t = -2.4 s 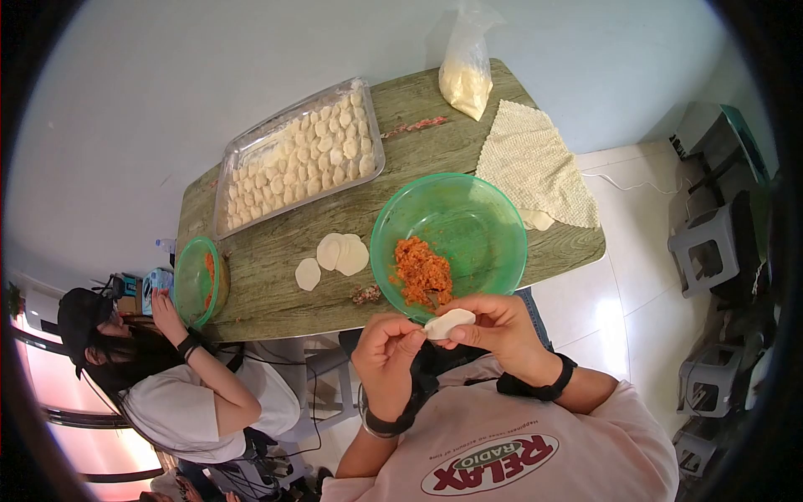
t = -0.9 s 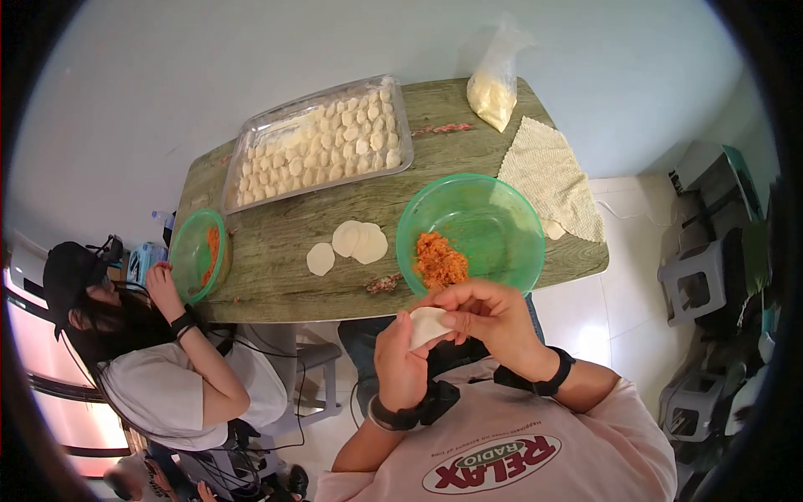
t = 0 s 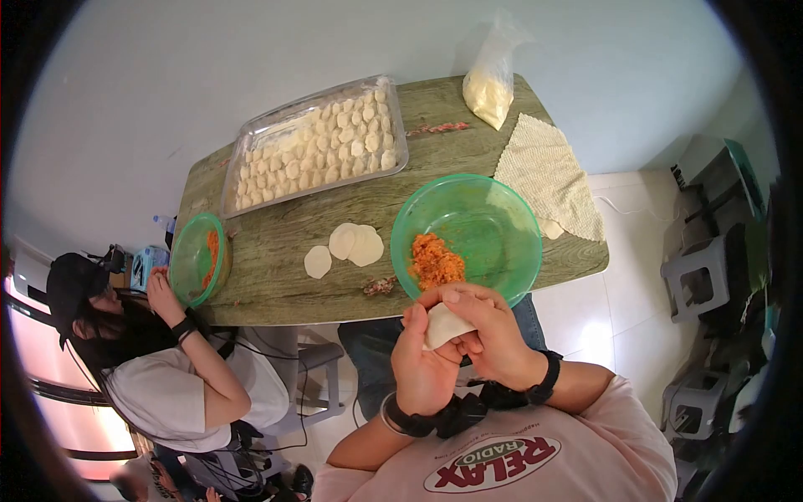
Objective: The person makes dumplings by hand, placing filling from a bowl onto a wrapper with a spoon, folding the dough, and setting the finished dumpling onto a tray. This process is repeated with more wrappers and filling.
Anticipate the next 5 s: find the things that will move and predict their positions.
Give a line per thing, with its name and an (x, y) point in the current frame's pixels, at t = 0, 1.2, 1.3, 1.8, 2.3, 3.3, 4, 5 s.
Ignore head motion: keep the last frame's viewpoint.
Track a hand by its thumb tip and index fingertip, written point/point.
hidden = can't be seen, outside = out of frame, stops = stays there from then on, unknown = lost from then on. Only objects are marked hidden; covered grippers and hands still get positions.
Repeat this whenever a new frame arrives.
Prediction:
folded dumpling: (445, 326) (454, 344) (454, 345) (438, 334) (462, 359) (479, 383) (472, 369) (455, 324)
left hand: (405, 306)/(449, 291) (425, 312)/(461, 315) (424, 314)/(460, 318) (398, 314)/(446, 312) (474, 361)/(479, 322) (475, 390)/(460, 380) (445, 372)/(440, 365) (444, 333)/(451, 304)
right hand: (454, 292)/(426, 304) (453, 311)/(431, 318) (454, 313)/(431, 316) (465, 302)/(427, 291) (464, 376)/(444, 343) (469, 399)/(463, 365) (468, 384)/(460, 353) (469, 344)/(460, 309)

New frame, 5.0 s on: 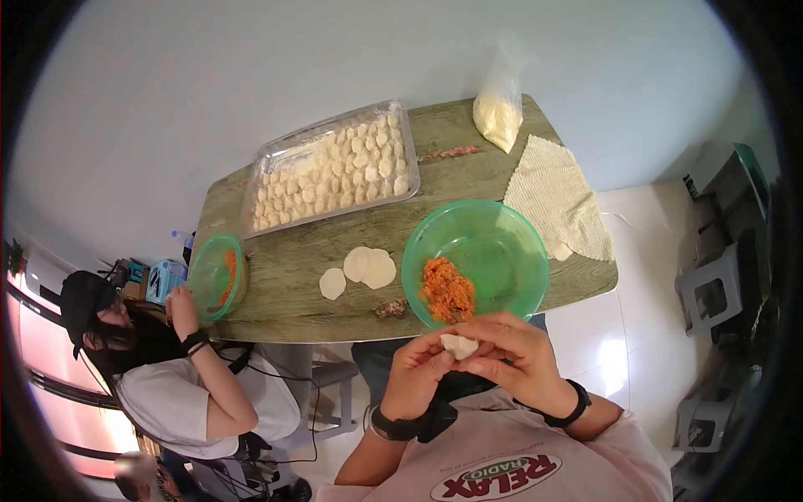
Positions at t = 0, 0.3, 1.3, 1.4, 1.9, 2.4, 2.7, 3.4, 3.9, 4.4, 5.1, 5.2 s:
folded dumpling: (459, 345) (415, 315) (293, 122) (303, 143) hidden hidden hidden hidden hidden hidden hidden hidden
small stack of dough wrappers: (561, 251) (561, 251) hidden hidden hidden hidden hidden hidden hidden hidden (550, 237) (551, 234)
left hand: (450, 354)/(458, 326) (399, 329)/(415, 311) (299, 121)/(298, 126) (309, 143)/(304, 146) (308, 168)/(304, 172) (310, 161)/(305, 158) (315, 130)/(313, 130) (382, 328)/(386, 320) (407, 347)/(410, 339) (404, 359)/(408, 349) stops
right hand: (471, 364)/(463, 331) (534, 299)/(532, 279) (553, 270)/(559, 254) (555, 270)/(559, 254) (553, 273)/(558, 260) (549, 271)/(554, 261) (547, 272)/(551, 259) (566, 265)/(567, 253) (555, 250)/(549, 239) (551, 249)/(546, 242) (555, 245)/(545, 230) (553, 243)/(546, 230)

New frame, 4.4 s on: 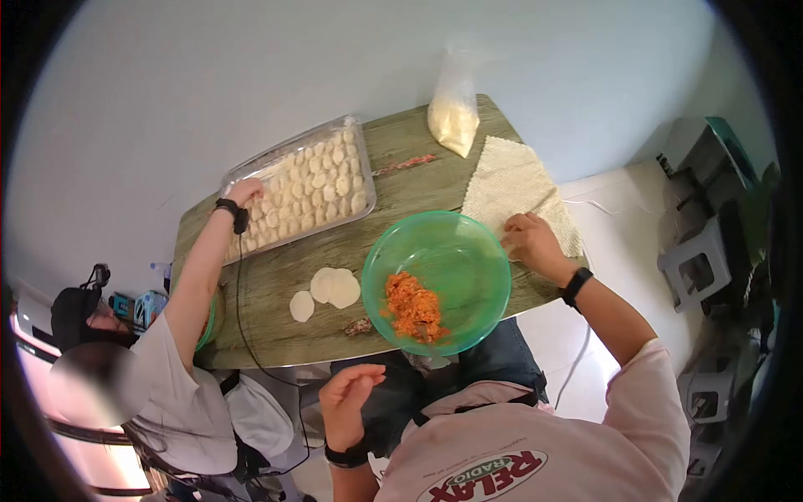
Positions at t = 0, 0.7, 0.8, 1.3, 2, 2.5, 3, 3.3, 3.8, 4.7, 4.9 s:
round dough wrapper: hidden hidden hidden (522, 228) (528, 244) (461, 287) (440, 294) (431, 307) (411, 313) (376, 324) (375, 328)
small stack of dough wrappers: hidden (514, 238) (515, 235) (527, 222) (532, 239) (464, 284) (444, 288) (452, 286) (477, 271) (529, 254) (517, 257)
left hand: (368, 378)/(372, 367) (365, 379)/(371, 369) (366, 377)/(371, 369) (367, 374)/(373, 365) (383, 371)/(389, 359) (446, 313)/(448, 299) (445, 313)/(441, 306) (422, 311)/(427, 304) (419, 296)/(428, 278) (380, 329)/(373, 315) (380, 334)/(372, 319)
right hand: (513, 252)/(508, 246) (518, 247)/(506, 234) (516, 246)/(507, 234) (534, 219)/(528, 220) (538, 231)/(532, 230) (474, 270)/(465, 261) (460, 282)/(434, 281) (467, 275)/(445, 275) (496, 257)/(474, 256) (529, 259)/(528, 241) (538, 259)/(536, 234)

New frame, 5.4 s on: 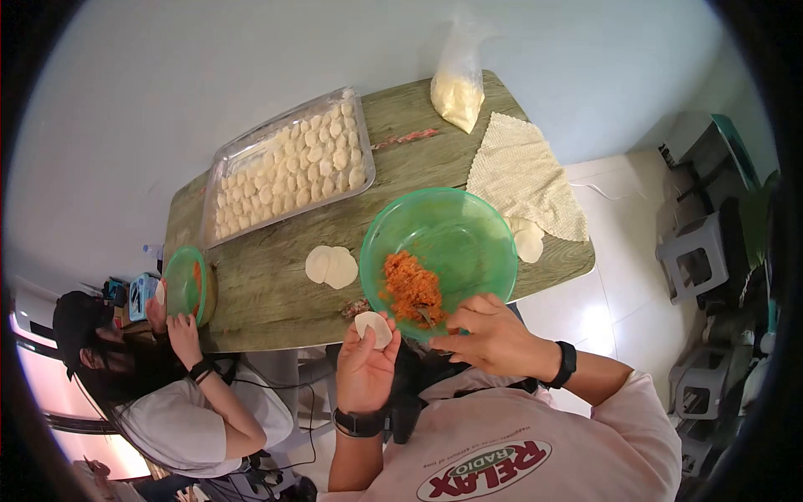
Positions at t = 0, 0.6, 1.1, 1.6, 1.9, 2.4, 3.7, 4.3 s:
metal spoon: (435, 329) (447, 301) (452, 302) (450, 299) (454, 287) (462, 273) (451, 330) (461, 313)
round dough wrapper: (373, 330) (375, 337) (381, 336) (383, 337) (381, 337) (382, 333) (419, 325) (423, 323)
left hand: (365, 332)/(366, 315) (367, 339)/(370, 323) (372, 336)/(375, 321) (373, 337)/(376, 322) (371, 339)/(375, 322) (367, 335)/(378, 316) (392, 321)/(419, 302) (397, 323)/(420, 303)
right hand: (460, 358)/(440, 345) (469, 300)/(468, 293) (473, 297)/(469, 293) (472, 281)/(465, 285) (477, 263)/(468, 271) (495, 248)/(483, 255) (501, 336)/(488, 333) (506, 311)/(507, 302)

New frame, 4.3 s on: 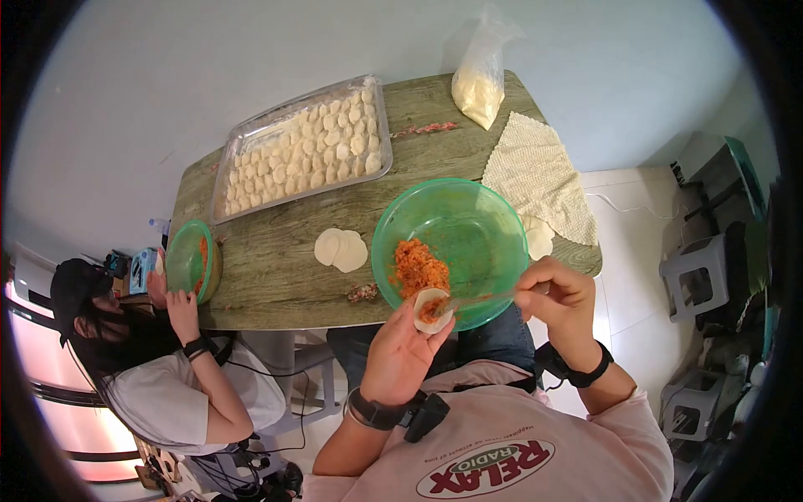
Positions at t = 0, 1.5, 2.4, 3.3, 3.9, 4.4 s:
metal spoon: (474, 300) (463, 283) (457, 280) (470, 295) (462, 315) (462, 314)
round dough wrapper: (433, 310) (410, 308) (413, 310) (424, 312) stops
left hand: (407, 307)/(432, 289) (383, 306)/(410, 290) (378, 301)/(415, 287) (398, 310)/(424, 289) (402, 310)/(426, 289) (404, 309)/(428, 287)
right hand: (519, 301)/(520, 292) (478, 293)/(479, 273) (474, 284)/(471, 268) (518, 291)/(515, 285) (496, 335)/(494, 321) (496, 331)/(495, 317)

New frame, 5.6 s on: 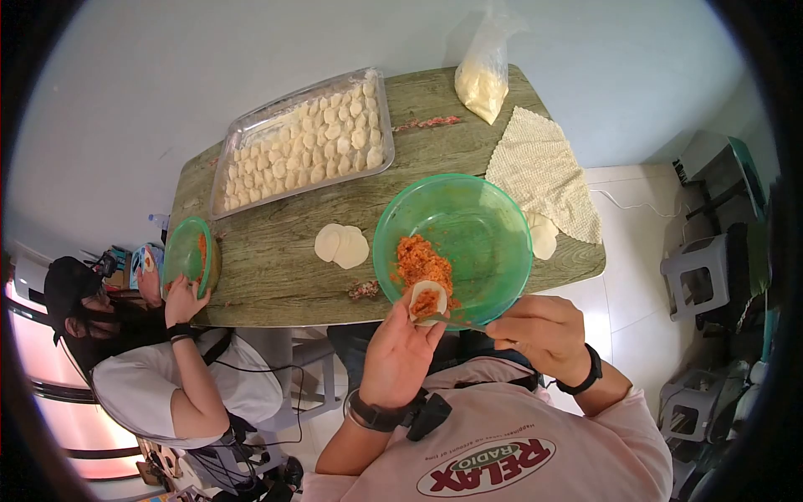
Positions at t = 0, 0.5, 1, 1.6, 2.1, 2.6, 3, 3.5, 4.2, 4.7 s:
metal spoon: (460, 323) (474, 297) (479, 300) (489, 298) (482, 298) (477, 285) (474, 276) (475, 307) (477, 305) (474, 320)
left hand: (394, 302)/(425, 282) (396, 306)/(424, 284) (406, 311)/(428, 285) (411, 313)/(430, 285) (403, 310)/(428, 285) (385, 309)/(411, 286) (383, 309)/(410, 287) (400, 311)/(423, 287) (400, 309)/(422, 288) (407, 312)/(431, 290)
right hand: (497, 342)/(492, 328) (515, 321)/(516, 303) (509, 325)/(513, 306) (526, 306)/(533, 300) (527, 306)/(527, 303) (525, 298)/(519, 298) (510, 295)/(512, 287) (514, 325)/(516, 312) (514, 324)/(516, 311) (500, 340)/(505, 326)

